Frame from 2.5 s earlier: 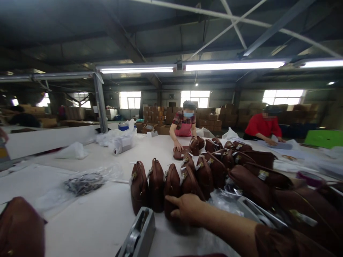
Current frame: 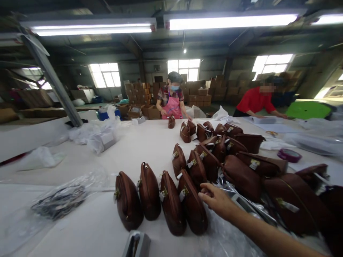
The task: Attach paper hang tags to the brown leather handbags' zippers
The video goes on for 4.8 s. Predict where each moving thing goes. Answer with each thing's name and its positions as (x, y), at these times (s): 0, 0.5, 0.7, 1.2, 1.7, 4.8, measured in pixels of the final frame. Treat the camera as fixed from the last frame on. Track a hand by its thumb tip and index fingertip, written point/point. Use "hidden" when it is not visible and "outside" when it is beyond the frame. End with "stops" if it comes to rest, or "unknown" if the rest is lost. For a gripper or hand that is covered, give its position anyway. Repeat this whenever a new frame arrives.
brown leather handbag: (129, 201) (129, 200) (134, 202) (132, 199) (133, 190) (168, 153)
brown leather handbag: (150, 191) (150, 191) (151, 187) (151, 188) (151, 181) (173, 131)
brown leather handbag: (173, 203) (173, 203) (168, 201) (164, 198) (164, 188) (195, 157)
brown leather handbag: (193, 202) (189, 195) (184, 196) (181, 195) (179, 178) (204, 155)
right hand: (200, 194)/(199, 188) (193, 199)/(188, 182) (183, 199)/(184, 184) (191, 186)/(182, 192) (184, 167)/(177, 170) (210, 164)/(207, 158)

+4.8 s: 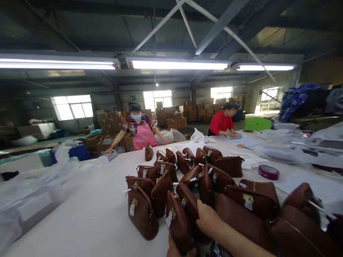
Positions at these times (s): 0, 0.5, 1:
brown leather handbag: (178, 223) (171, 194) (167, 187)
brown leather handbag: (191, 208) (179, 185) (180, 183)
left hand: (196, 249)/(181, 226) (180, 207)/(171, 200) (198, 206)/(194, 210)
right hand: (202, 222)/(197, 210) (186, 192)/(185, 187) (224, 180)/(221, 181)

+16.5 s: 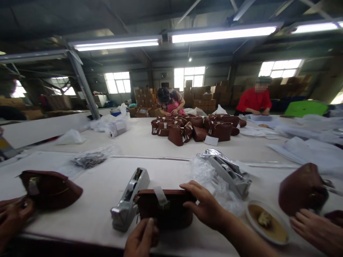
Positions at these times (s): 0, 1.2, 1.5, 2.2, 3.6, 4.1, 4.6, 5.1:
brown leather handbag: (165, 208) (158, 208) (158, 208) (160, 206) (160, 194) (161, 195) (162, 196) (164, 203)
left hand: (154, 220)/(156, 222) (152, 206)/(168, 211) (159, 211)/(169, 214) (167, 209)/(171, 211) unknown
right hand: (187, 203)/(180, 188) (167, 212)/(162, 209) (168, 207)/(162, 207) (175, 206)/(168, 205) (173, 215)/(175, 207) unknown

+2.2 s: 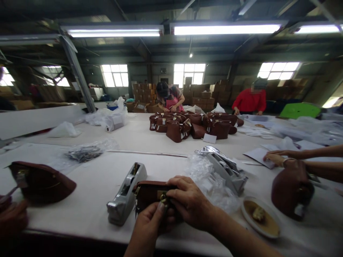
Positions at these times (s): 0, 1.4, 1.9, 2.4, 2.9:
brown leather handbag: (158, 201) (159, 190) (159, 190) (160, 191) (162, 198)
right hand: (174, 201)/(167, 200) (172, 210)/(174, 202) unknown

